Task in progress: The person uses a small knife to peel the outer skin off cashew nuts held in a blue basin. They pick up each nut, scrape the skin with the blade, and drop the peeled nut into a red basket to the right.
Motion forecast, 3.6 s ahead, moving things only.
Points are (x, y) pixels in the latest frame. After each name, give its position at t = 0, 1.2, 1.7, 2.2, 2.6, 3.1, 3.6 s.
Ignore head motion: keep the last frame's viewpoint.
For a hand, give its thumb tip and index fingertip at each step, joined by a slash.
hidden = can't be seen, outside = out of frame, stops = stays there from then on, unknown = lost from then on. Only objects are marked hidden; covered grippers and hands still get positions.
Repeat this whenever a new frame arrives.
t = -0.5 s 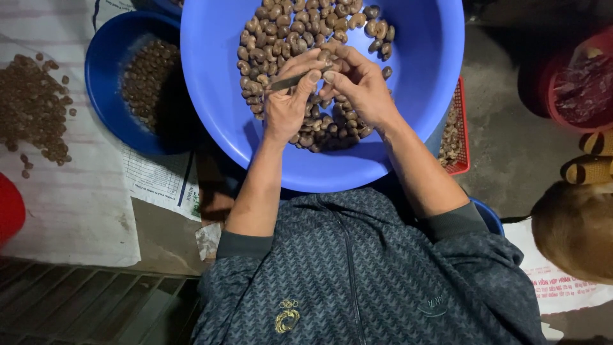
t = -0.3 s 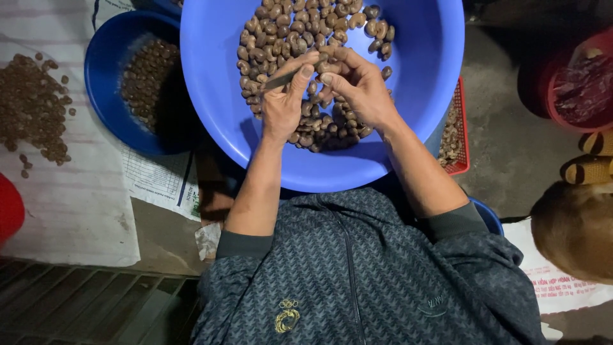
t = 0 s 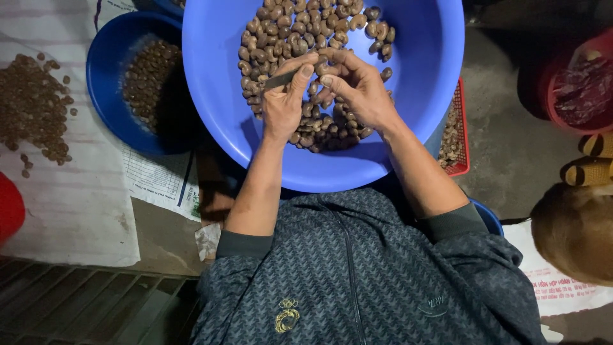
right hand: (324, 82)/(323, 52) (347, 81)/(326, 50) (336, 76)/(326, 56) (334, 71)/(328, 50) (327, 79)/(327, 50) (329, 86)/(324, 51) (328, 86)/(323, 51)

